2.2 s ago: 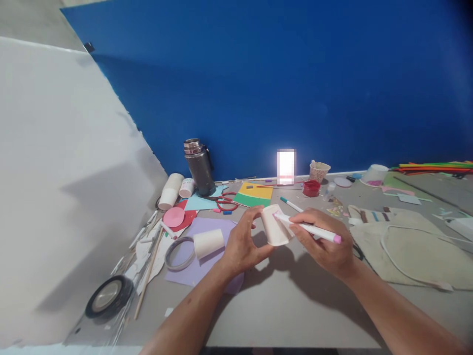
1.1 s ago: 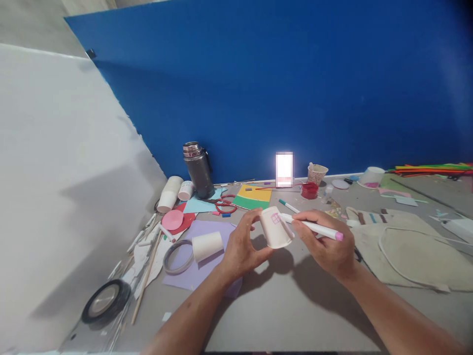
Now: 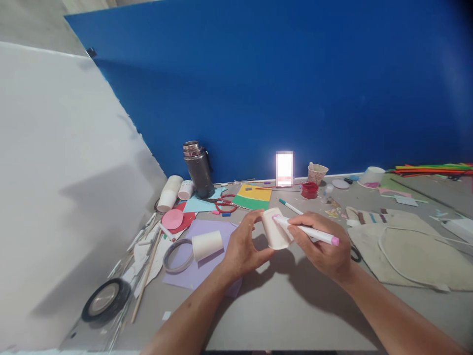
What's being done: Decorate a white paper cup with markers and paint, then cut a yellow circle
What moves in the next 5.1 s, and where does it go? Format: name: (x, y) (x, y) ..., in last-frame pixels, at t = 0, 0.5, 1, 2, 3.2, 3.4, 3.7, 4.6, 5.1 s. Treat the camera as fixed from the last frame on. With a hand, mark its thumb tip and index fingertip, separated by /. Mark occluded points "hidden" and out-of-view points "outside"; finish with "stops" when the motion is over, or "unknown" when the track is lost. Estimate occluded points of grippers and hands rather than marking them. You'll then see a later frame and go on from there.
decorated white paper cup: (276, 229) (277, 228) (278, 228) (279, 221) (260, 217) (264, 217) (262, 212) (259, 211) (260, 207)
white marker with pink end: (307, 230) (310, 229) (319, 225) (328, 205) (315, 202) (313, 205) (314, 202) (292, 211) (295, 210)
left hand: (269, 247)/(264, 213) (270, 248)/(264, 214) (270, 247)/(264, 214) (273, 247)/(264, 212) (260, 235)/(251, 204) (262, 236)/(253, 206) (260, 233)/(250, 205) (250, 220)/(243, 205) (253, 219)/(242, 204)
right hand: (293, 224)/(290, 229) (296, 223)/(290, 228) (301, 218)/(296, 223) (302, 212)/(300, 197) (300, 200)/(294, 203) (302, 205)/(299, 208) (304, 203)/(301, 208) (281, 229)/(278, 212) (275, 232)/(279, 215)

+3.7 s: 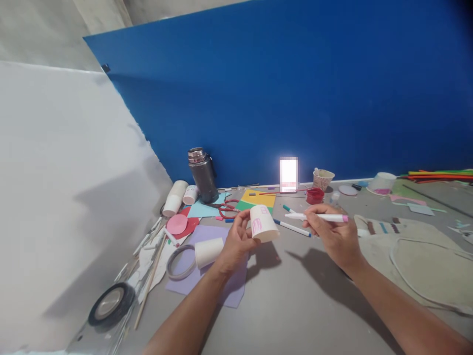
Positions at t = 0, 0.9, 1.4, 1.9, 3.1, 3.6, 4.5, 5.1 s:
decorated white paper cup: (263, 224) (253, 222) (253, 218) (252, 217) (282, 249) (275, 240) (274, 253) (274, 253)
white marker with pink end: (316, 217) (289, 221) (291, 220) (273, 229) (267, 222) stops
white marker with blue ends: (293, 228) (293, 228) (293, 228) (293, 228) (290, 226) (301, 202) (291, 235) (316, 247)
left hand: (263, 243)/(253, 213) (252, 229)/(246, 212) (255, 228)/(245, 212) (253, 225)/(242, 213) (270, 265)/(275, 232) (262, 247)/(268, 224) (270, 246)/(272, 233) (286, 261)/(276, 269)
right hand: (307, 213)/(305, 218) (285, 238)/(282, 220) (279, 240)/(283, 223) (267, 256)/(266, 233) (303, 231)/(304, 234) (310, 214)/(311, 216) (305, 227)/(304, 230) (297, 246)/(291, 254)

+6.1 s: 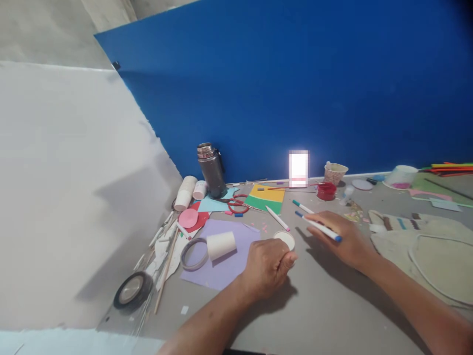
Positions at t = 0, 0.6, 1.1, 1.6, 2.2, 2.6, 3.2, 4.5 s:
decorated white paper cup: (284, 243) (284, 243) (284, 243) (284, 243) (284, 243) (284, 243) (286, 248) (280, 226)
white marker with blue ends: (319, 227) (306, 240) stops
white marker with teal end: (305, 209) (310, 211) (304, 217) (295, 226) (380, 341) (437, 279) (405, 256) (325, 236)
teal marker cap: (296, 203) (297, 202) (288, 212) (273, 227) (262, 229) (256, 231) (276, 220) hidden
left hand: (292, 252)/(281, 269) (286, 247)/(279, 263) (286, 244)/(280, 261) (279, 235)/(277, 215) (326, 343)/(298, 326) (256, 239)/(256, 241) (277, 259)/(282, 227) (291, 249)/(276, 212)
right hand: (312, 227)/(305, 221) (324, 212)/(325, 213) unknown

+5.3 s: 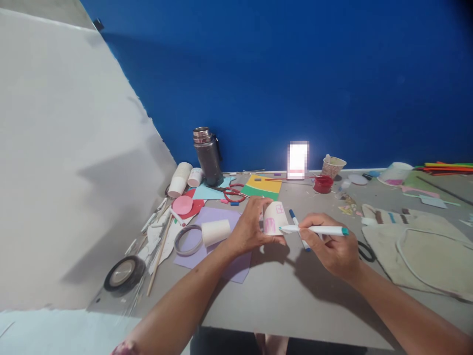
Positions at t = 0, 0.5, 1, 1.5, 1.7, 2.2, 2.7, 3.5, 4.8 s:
white marker with teal end: (315, 230) (313, 232) (314, 229) (318, 226) (321, 226) (326, 226) (332, 219) (321, 229) (301, 210)
left hand: (290, 248)/(274, 204) (291, 247)/(275, 205) (291, 246)/(275, 205) (289, 242)/(271, 201) (290, 242)/(269, 200) (288, 238)/(265, 198) (287, 236)/(265, 198) (290, 241)/(272, 201) (291, 242)/(271, 201)
right hand: (303, 228)/(300, 232) (302, 229)/(299, 236) (302, 227)/(300, 232) (307, 224)/(304, 229) (309, 224)/(306, 231) (313, 224)/(310, 230) (320, 215)/(315, 224) (309, 226)/(307, 235) (288, 235)/(291, 196)

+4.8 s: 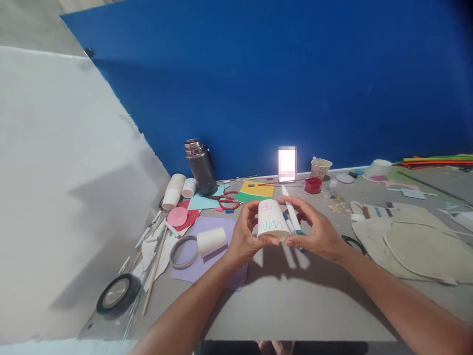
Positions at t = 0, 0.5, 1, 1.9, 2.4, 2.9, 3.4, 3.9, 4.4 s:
white marker with teal end: (291, 212) (292, 211) (307, 224) (310, 221) (307, 227) (310, 222) (317, 216) (320, 218) (323, 213)
left hand: (282, 243)/(263, 205) (274, 243)/(272, 205) (267, 238)/(268, 206) (274, 236)/(265, 204) (276, 237)/(266, 206) (273, 235)/(264, 206) (272, 232)/(262, 204) (276, 232)/(260, 201) (278, 233)/(261, 198)
right hand: (280, 238)/(281, 200) (285, 244)/(281, 201) (297, 224)/(291, 226) (299, 221)/(296, 225) (297, 227)/(295, 232) (299, 222)/(296, 225) (305, 217)/(301, 220) (309, 217)/(304, 222) (314, 211)/(306, 214)

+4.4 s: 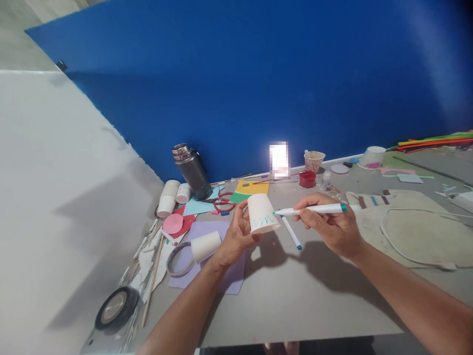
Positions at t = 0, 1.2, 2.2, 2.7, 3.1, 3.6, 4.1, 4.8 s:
decorated white paper cup: (262, 214) (266, 225) (263, 218) (263, 218) (260, 217) (260, 217) (263, 220) (267, 220)
white marker with teal end: (310, 210) (285, 216) (301, 227) (305, 221) (309, 219) (314, 217) (315, 219) (309, 219)
left hand: (268, 235)/(252, 199) (272, 249)/(264, 201) (269, 243)/(255, 206) (270, 242)/(255, 207) (270, 242)/(255, 207) (269, 246)/(255, 207) (271, 250)/(258, 208) (274, 249)/(260, 209)
right hand: (301, 210)/(295, 213) (274, 242)/(270, 204) (292, 229)/(283, 230) (296, 224)/(287, 223) (300, 222)/(291, 222) (304, 218)/(295, 222) (305, 217)/(296, 223) (298, 218)/(294, 224)

